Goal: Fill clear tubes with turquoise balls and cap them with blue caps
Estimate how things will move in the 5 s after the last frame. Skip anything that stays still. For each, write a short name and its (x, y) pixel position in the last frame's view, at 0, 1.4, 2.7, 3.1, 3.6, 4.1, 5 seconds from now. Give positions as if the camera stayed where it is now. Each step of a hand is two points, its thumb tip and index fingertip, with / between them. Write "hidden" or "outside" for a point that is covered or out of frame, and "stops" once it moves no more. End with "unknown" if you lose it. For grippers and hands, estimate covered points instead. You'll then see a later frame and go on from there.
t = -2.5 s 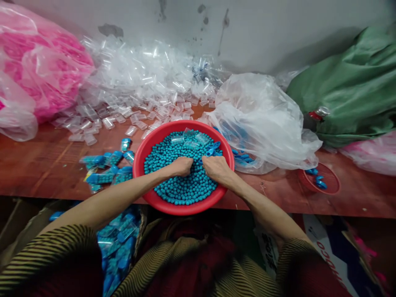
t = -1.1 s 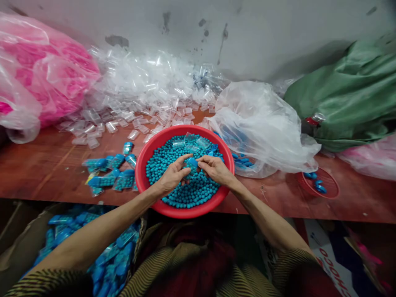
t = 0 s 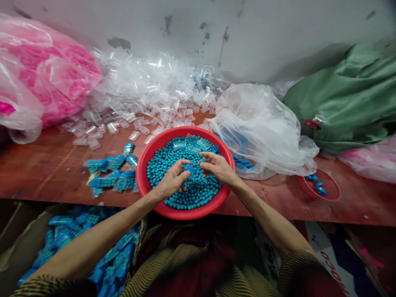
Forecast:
blue cap: hidden hidden (211, 152) (202, 157) (197, 158) (195, 162) (198, 164)
right hand: (199, 165)/(196, 155) (202, 166)/(200, 161) (210, 156)/(210, 151) (206, 159)/(200, 155) (201, 161)/(196, 157) (200, 163)/(193, 162) (202, 166)/(197, 167)

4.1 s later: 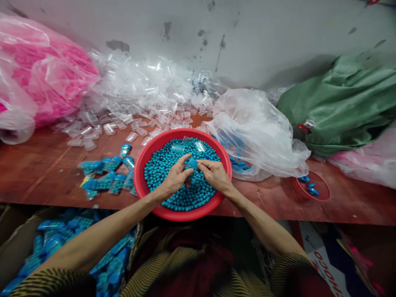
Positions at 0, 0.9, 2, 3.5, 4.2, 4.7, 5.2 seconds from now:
clear tube of turquoise balls: (190, 168) (192, 171) (189, 172) (188, 174) (187, 176) (185, 175) (120, 161)
blue cap: (192, 163) (195, 165) (190, 168) (189, 170) (187, 172) (185, 172) hidden
left hand: (196, 170)/(192, 155) (197, 175)/(196, 161) (194, 174)/(193, 164) (192, 175)/(190, 166) (192, 175)/(192, 167) (190, 175)/(190, 171) (126, 157)/(122, 152)
right hand: (198, 165)/(191, 164) (200, 167)/(195, 168) (197, 165)/(195, 153) (184, 189)/(187, 161) (184, 192)/(187, 168) (177, 193)/(183, 168) (210, 165)/(206, 163)

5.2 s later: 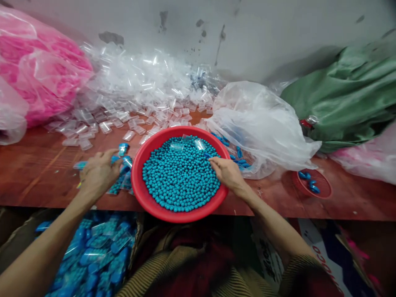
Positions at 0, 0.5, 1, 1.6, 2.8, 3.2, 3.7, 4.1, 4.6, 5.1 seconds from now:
clear tube of turquoise balls: hidden hidden (180, 160) hidden (192, 165) (190, 165) (191, 169) stops
blue cap: hidden hidden hidden hidden (196, 157) (193, 158) (195, 157) (192, 164) (192, 165) (191, 167)
left hand: (122, 158)/(119, 151) (183, 150)/(184, 143) (170, 154)/(170, 152) (186, 162)/(189, 154) (196, 164)/(196, 164) (196, 164)/(193, 162) (195, 168)/(193, 158) (194, 170)/(192, 160) (195, 170)/(193, 159) (195, 169)/(193, 162)
right hand: (210, 164)/(206, 162) (202, 164)/(202, 155) (194, 172)/(192, 172) (204, 164)/(204, 163) (197, 162)/(192, 156) (197, 162)/(190, 157) (199, 160)/(193, 155) (198, 165)/(191, 160) (197, 170)/(190, 166) (197, 172)/(190, 169)

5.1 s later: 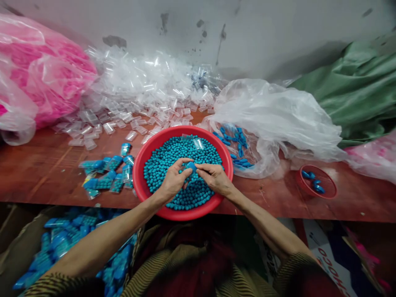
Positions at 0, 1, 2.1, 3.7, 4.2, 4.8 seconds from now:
clear tube of turquoise balls: (189, 171) (188, 175) (169, 173) hidden hidden hidden
blue cap: (191, 167) (189, 173) (169, 170) hidden hidden hidden
bunch of filled capped tubes: (107, 173) (107, 173) (107, 173) (109, 176) (89, 193) (93, 198)
left hand: (195, 169)/(194, 162) (191, 179)/(194, 162) (173, 175)/(176, 165) (129, 155)/(131, 147) (92, 191)/(103, 182) (99, 176)/(100, 169)
right hand: (197, 171)/(190, 168) (193, 175)/(188, 157) (164, 198)/(170, 162) (129, 185)/(121, 178) (97, 212)/(85, 212) (110, 181)/(114, 179)

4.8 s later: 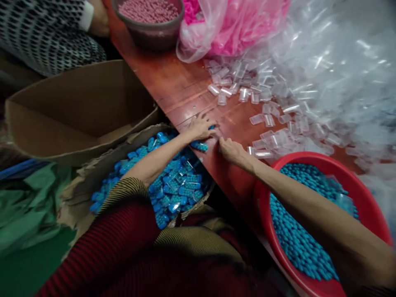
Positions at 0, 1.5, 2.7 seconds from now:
handful of empty clear tubes: hidden (299, 135) (341, 170)
left hand: (215, 133)/(216, 125) (292, 134)/(285, 121) (335, 175)/(334, 164)
right hand: (224, 147)/(221, 145) (324, 134)/(315, 136) (348, 181)/(351, 158)

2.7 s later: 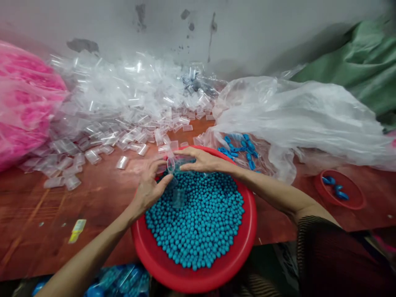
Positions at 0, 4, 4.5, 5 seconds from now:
handful of empty clear tubes: (173, 165) (255, 173) stops
translucent white plastic bag: (291, 120) (291, 120) (290, 114) (290, 107)
handful of blue caps: hidden (246, 137) (232, 142) (239, 139)
left hand: (172, 173)/(169, 163) (236, 132)/(235, 131) unknown
right hand: (181, 169)/(171, 152) (251, 123)/(243, 123) (236, 134)/(234, 135) (246, 122)/(243, 127)

